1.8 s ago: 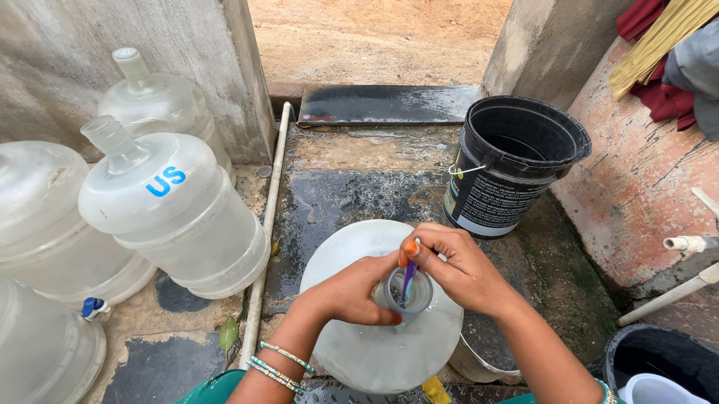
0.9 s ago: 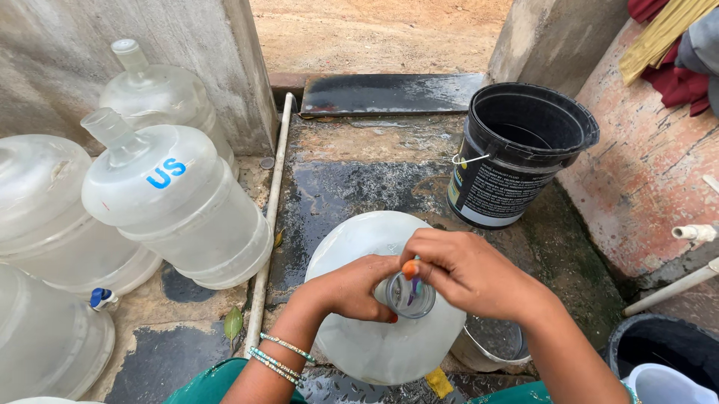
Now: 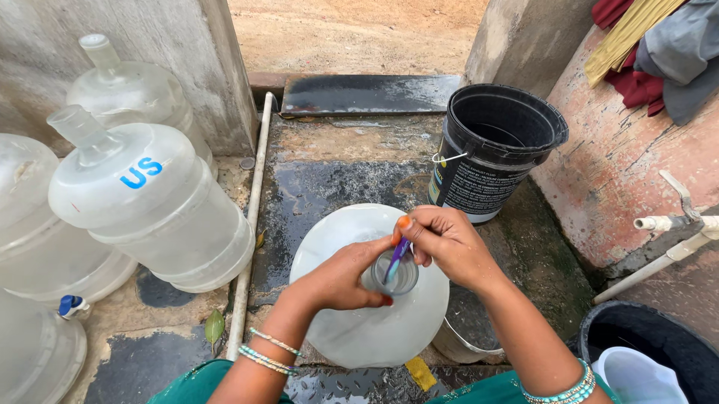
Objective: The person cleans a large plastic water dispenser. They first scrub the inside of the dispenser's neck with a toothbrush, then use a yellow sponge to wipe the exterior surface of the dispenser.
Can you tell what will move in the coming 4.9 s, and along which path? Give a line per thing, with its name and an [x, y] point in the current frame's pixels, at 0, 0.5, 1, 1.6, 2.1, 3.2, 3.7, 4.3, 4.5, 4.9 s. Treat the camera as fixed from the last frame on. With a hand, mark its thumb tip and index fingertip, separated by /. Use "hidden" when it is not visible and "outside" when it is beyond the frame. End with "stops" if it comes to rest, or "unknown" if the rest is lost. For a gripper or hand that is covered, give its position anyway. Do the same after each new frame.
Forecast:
large translucent plastic water jug: [370, 290] [364, 289] [343, 254] [334, 230] [345, 231] [348, 231] [353, 234] [349, 244] [332, 250] [310, 269]
purple and teal toothbrush: [399, 252] [422, 256] [485, 297] [473, 294] stops
yellow sponge: [420, 374] [420, 374] [420, 374] [420, 374] [420, 374] [418, 365] [456, 297] [473, 272] [463, 267] [374, 207]
left hand: [388, 304]/[402, 232] [364, 316]/[393, 271] [381, 241]/[378, 209] [361, 226]/[360, 195] [372, 219]/[370, 188] [380, 220]/[380, 192] [382, 223]/[383, 194] [380, 232]/[379, 201] [361, 232]/[356, 202] [322, 236]/[315, 215]
right hand: [403, 223]/[399, 242] [450, 232]/[443, 234] [485, 269]/[483, 270] [377, 348]/[379, 327] [425, 298]/[431, 294] [420, 361]/[417, 356] [459, 302]/[463, 299] [483, 262]/[482, 261] [463, 255]/[469, 252] [380, 221]/[385, 206]

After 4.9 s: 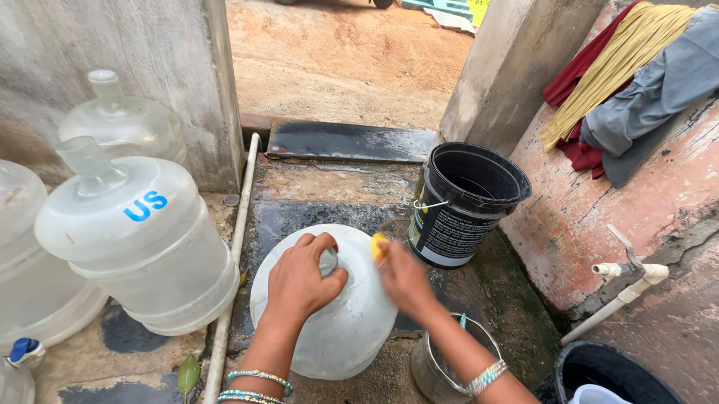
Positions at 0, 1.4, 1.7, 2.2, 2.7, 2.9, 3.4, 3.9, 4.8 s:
yellow sponge: [379, 246] [360, 302] [356, 301] [326, 248] [357, 252] [369, 251] [373, 262] [369, 272] [392, 310]
left hand: [340, 273]/[332, 253] [336, 262]/[328, 256] [323, 257]/[315, 253] [318, 275]/[312, 268] [296, 259]/[291, 254] [300, 260]/[294, 254] [299, 268]/[285, 261] [276, 260]/[258, 261] [274, 264]/[261, 260]
right hand: [383, 259]/[387, 245] [355, 351]/[335, 312] [342, 365]/[332, 305] [330, 242]/[318, 245] [372, 283]/[359, 251] [389, 267]/[375, 251] [389, 276]/[374, 260] [387, 300]/[368, 271] [389, 331]/[391, 310]

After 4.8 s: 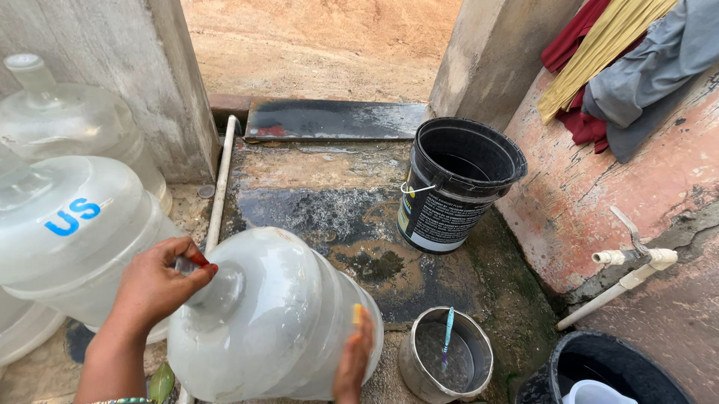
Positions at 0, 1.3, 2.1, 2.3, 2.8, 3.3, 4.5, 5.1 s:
yellow sponge: [358, 316] [364, 310] [314, 273] [293, 306] [330, 290] [366, 307] hidden [357, 296]
left hand: [212, 275]/[199, 271] [213, 257]/[192, 251] [205, 265]/[194, 261] [206, 264]/[191, 260] [217, 262]/[202, 256] [208, 262]/[194, 254] [215, 258]/[194, 256] [207, 264]/[192, 258]
right hand: [357, 338]/[365, 310] [381, 306]/[364, 298] [321, 318]/[316, 274] [266, 359]/[269, 309] [332, 336]/[340, 288] [370, 311]/[371, 298] [408, 333]/[379, 340] [361, 310]/[361, 287]

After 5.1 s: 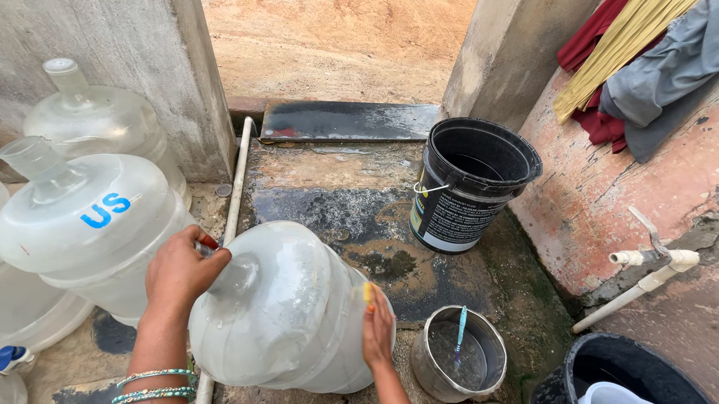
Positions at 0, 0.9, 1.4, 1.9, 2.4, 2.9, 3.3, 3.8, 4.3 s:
yellow sponge: [368, 293] [343, 257] [313, 305] [252, 332] [266, 298] [335, 300] [326, 318] [311, 300] [353, 291]
left hand: [225, 257]/[211, 251] [231, 257]/[218, 252] [234, 249]/[217, 244] [250, 245]/[237, 240] [253, 243]/[236, 239] [250, 243]/[234, 237] [255, 241]/[241, 235] [250, 237]/[234, 231] [237, 246]/[221, 241]
right hand: [372, 307]/[372, 284] [360, 258]/[343, 248] [308, 343]/[325, 292] [236, 372]/[228, 337] [228, 362]/[262, 289] [315, 349]/[338, 297] [289, 377]/[310, 319] [282, 362]/[298, 305] [347, 321]/[358, 291]

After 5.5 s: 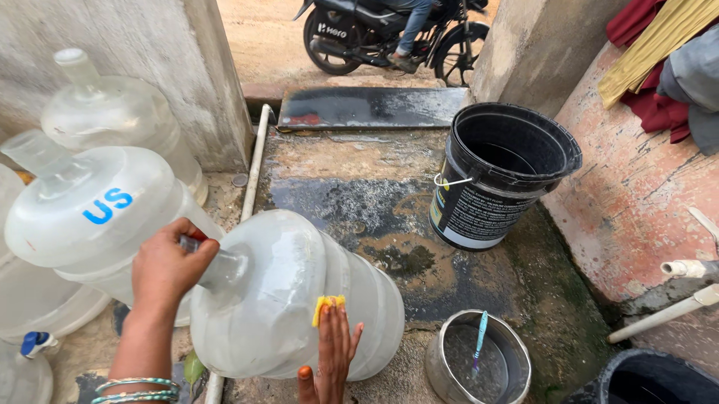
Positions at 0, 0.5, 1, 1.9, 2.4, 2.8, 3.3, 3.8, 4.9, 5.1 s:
large translucent plastic water jug: [295, 299] [296, 304] [296, 324] [293, 319] [303, 313] [307, 315] [301, 318] [298, 320] [296, 311] [290, 308]
yellow sponge: [328, 310] hidden hidden [409, 332] [340, 333] [418, 361] [375, 301] [322, 262] [313, 324] [402, 327]
left hand: [214, 246]/[201, 241] [206, 251]/[197, 248] [194, 262]/[184, 265] [201, 261]/[185, 261] [211, 254]/[195, 253] [210, 257]/[195, 257] [221, 257]/[187, 248] [222, 259]/[201, 254] [211, 261]/[192, 255] [206, 260]/[189, 255]
right hand: [308, 361]/[334, 309] [423, 343]/[392, 352] [432, 340]/[424, 340] [403, 330]/[416, 319] [315, 380]/[344, 324] [441, 355]/[409, 350] [367, 317]/[381, 292] [336, 280]/[335, 243] [285, 394]/[317, 323] [402, 334]/[406, 323]

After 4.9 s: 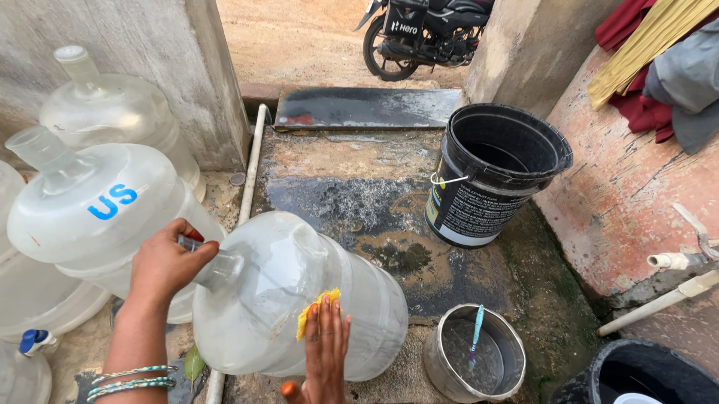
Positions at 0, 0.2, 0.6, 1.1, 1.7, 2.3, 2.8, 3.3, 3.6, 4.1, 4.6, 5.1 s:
large translucent plastic water jug: [299, 300] [293, 297] [295, 287] [295, 291] [289, 307] [294, 310] [289, 313] [288, 316] [290, 310] [294, 322] [302, 311] [288, 304]
yellow sponge: [317, 312] [399, 318] [330, 307] [403, 347] [369, 301] [350, 285] [311, 230] [307, 261] [287, 225] [333, 253] [378, 296] [396, 297]
left hand: [216, 249]/[197, 244] [212, 248]/[194, 244] [220, 240]/[201, 235] [221, 241]/[203, 237] [218, 243]/[197, 240] [226, 245]/[212, 238] [228, 244]/[216, 238] [238, 246]/[225, 241] [245, 243]/[231, 238] [252, 246]/[242, 239] [240, 242]/[227, 238] [202, 253]/[190, 247]
right hand: [290, 378]/[320, 312] [400, 324]/[402, 315] [308, 360]/[331, 313] [424, 342]/[396, 340] [369, 326]/[372, 300] [344, 338]/[361, 289] [340, 229]/[318, 219] [288, 293]/[302, 257] [289, 221]/[292, 219] [325, 270]/[346, 240] [386, 319]/[386, 291] [397, 304]/[401, 297]

